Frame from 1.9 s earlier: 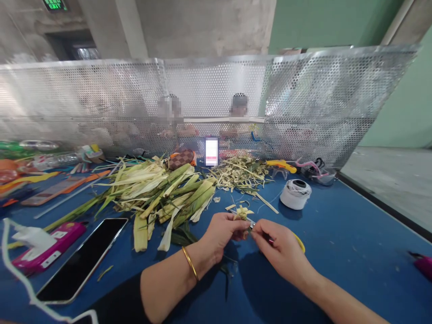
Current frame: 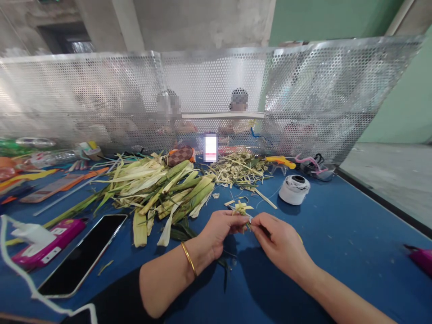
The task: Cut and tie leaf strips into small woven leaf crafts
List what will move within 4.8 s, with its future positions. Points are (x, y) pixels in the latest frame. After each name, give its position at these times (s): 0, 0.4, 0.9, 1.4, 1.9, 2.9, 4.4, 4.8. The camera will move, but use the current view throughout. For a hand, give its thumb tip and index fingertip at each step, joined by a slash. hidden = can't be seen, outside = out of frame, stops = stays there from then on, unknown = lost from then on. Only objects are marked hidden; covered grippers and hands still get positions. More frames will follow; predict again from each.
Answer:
small woven leaf craft: (242, 209) (253, 221) (256, 223) (255, 219) (259, 216) hidden hidden hidden
scissors with red and yellow handles: (262, 228) (262, 228) (262, 228) (262, 228) (262, 228) (262, 228) (238, 224) (253, 202)
left hand: (253, 221)/(249, 222) (260, 236)/(252, 239) (260, 238)/(250, 243) (265, 231)/(255, 238) (263, 229)/(259, 236) (217, 184)/(221, 190) (175, 163)/(178, 167) (170, 163)/(174, 165)
right hand: (254, 225)/(255, 236) (251, 224)/(250, 208) (250, 224)/(253, 220) (252, 220)/(253, 215) (258, 212)/(257, 210) (275, 191)/(262, 194) (252, 228)/(242, 222) (260, 207)/(257, 198)

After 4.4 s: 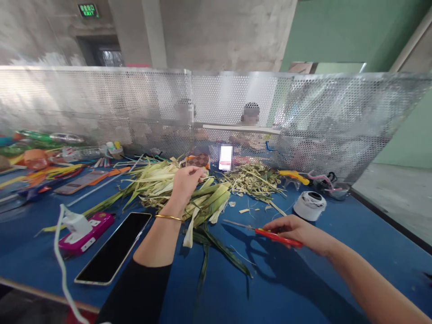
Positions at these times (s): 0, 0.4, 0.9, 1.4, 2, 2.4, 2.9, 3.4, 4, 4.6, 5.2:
scissors with red and yellow handles: (263, 232) (271, 213) (266, 215) (276, 213) stops
wide pale green leaf strip: hidden hidden hidden (258, 199) (264, 208) (259, 214) (259, 217) (263, 211) (265, 218) (271, 213) (272, 221)
left hand: (204, 170)/(205, 174) (199, 169)/(201, 171) (191, 188)/(192, 194) (261, 213)/(257, 208) (267, 223)/(262, 217) (269, 224)/(263, 224) (270, 221)/(262, 221) (271, 222)/(263, 223) (266, 222)/(264, 222) (260, 222)/(260, 220) (263, 213)/(262, 225)
right hand: (274, 237)/(262, 231) (277, 219)/(273, 209) (278, 223)/(272, 218) (267, 218)/(261, 217) (262, 226)/(267, 229) (261, 229)/(265, 226) (262, 226)/(267, 230) (267, 219)/(271, 226) (270, 220)/(270, 226) (277, 212)/(279, 224) (270, 217)/(274, 230)

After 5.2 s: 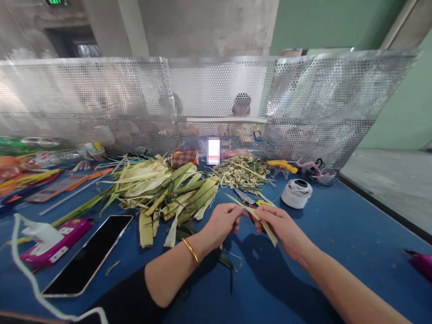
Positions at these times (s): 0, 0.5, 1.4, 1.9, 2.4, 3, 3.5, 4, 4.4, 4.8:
wide pale green leaf strip: (255, 214) (284, 186) (243, 211) (242, 204) (240, 207) (237, 209) (235, 208) (243, 207) (249, 207) (250, 209)
left hand: (245, 206)/(245, 218) (237, 204)/(238, 213) (246, 200)/(245, 208) (237, 193)/(239, 198) (238, 198)/(238, 204) (234, 198)/(244, 198) (233, 195)/(242, 197) (256, 221)/(254, 217) (244, 208)/(244, 220) (249, 210)/(246, 223)
right hand: (252, 210)/(257, 223) (300, 190)/(300, 188) (245, 217)/(245, 227) (248, 211)/(254, 226) (248, 220)/(247, 218) (242, 220)/(247, 228) (240, 225)/(244, 235) (254, 218)/(257, 226) (260, 203)/(261, 212) (252, 211)/(252, 214)

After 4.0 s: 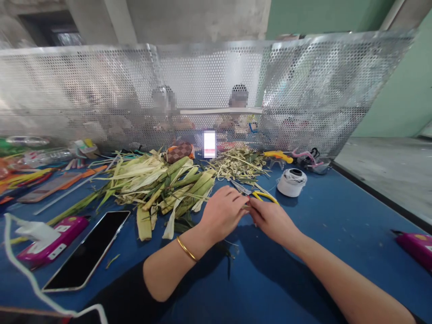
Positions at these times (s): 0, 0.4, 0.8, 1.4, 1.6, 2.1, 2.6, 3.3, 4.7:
scissors with red and yellow handles: (252, 195) (252, 195) (252, 195) (252, 195) (252, 195) (251, 197) (258, 196) (249, 204) (254, 207)
wide pale green leaf strip: (238, 198) (244, 197) (245, 199) (246, 199) (247, 199) (241, 197) (231, 186) (219, 181) (228, 184)
left hand: (251, 210)/(249, 206) (240, 198)/(240, 210) (244, 200)/(242, 213) (242, 200)/(245, 211) (244, 202)/(244, 215) (238, 197)/(239, 207) (231, 185)/(227, 201) (221, 178)/(223, 189) (225, 186)/(231, 191)
right hand: (249, 208)/(253, 215) (254, 193)/(256, 202) (247, 201)/(248, 204) (250, 200)/(250, 203) (249, 200)/(249, 203) (263, 208)/(259, 204) (256, 203)/(256, 193) (240, 214)/(241, 200) (258, 211)/(255, 197)

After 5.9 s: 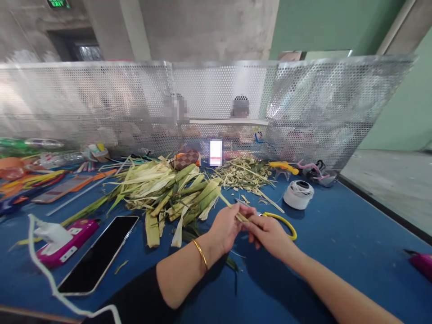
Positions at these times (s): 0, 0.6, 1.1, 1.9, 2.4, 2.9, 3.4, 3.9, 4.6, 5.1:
scissors with red and yellow handles: (264, 218) (264, 218) (264, 218) (264, 218) (262, 219) (257, 212) (257, 218) (258, 220) stops
wide pale green leaf strip: (236, 213) (221, 188) (222, 200) (223, 190) (207, 180) (197, 183) (204, 184) (207, 184) (215, 187) (231, 193)
thin bent leaf strip: hidden hidden (269, 180) (235, 197) (225, 193) (214, 183) (222, 186) (226, 189) (234, 198) (246, 207)
left hand: (240, 202)/(247, 210) (233, 196)/(236, 204) (229, 200)/(237, 200) (243, 195)/(243, 202) (229, 189)/(227, 194) (217, 182)/(218, 185) (226, 185)/(226, 190) (229, 187)/(228, 189) (240, 196)/(237, 203) (250, 200)/(254, 205)
right hand: (243, 222)/(249, 237) (245, 169)/(245, 171) (257, 158)/(259, 162) (243, 189)/(241, 201) (279, 230)/(268, 216) (257, 216)/(249, 212) (256, 211)/(248, 219) (254, 210)/(248, 221) (260, 220)/(264, 226) (256, 217)/(260, 230)

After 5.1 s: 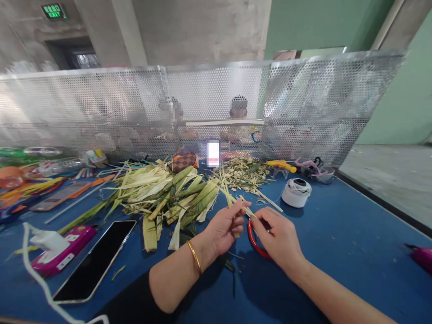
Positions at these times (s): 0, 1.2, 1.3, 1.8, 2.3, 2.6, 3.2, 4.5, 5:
wide pale green leaf strip: (227, 193) (230, 206) (231, 206) (219, 190) (219, 191) (223, 189) (218, 191) (227, 202) (228, 201)
straight narrow pale leaf strip: (271, 202) (271, 202) (271, 202) (271, 202) (273, 194) (267, 179) (255, 220) (234, 201) (234, 200)
left hand: (246, 200)/(250, 205) (236, 199)/(239, 204) (236, 199)/(239, 204) (231, 198)/(233, 202) (233, 200)/(237, 204) (240, 199)/(243, 207) (242, 197)/(242, 202) (236, 201)/(247, 202) (239, 195)/(240, 205)
right hand: (252, 217)/(257, 230) (241, 230)/(248, 240) (241, 230)/(248, 240) (266, 210)/(268, 213) (290, 200)/(286, 198) (283, 192)/(280, 191) (252, 210)/(251, 219) (243, 223)/(245, 233) (242, 231)/(249, 242)

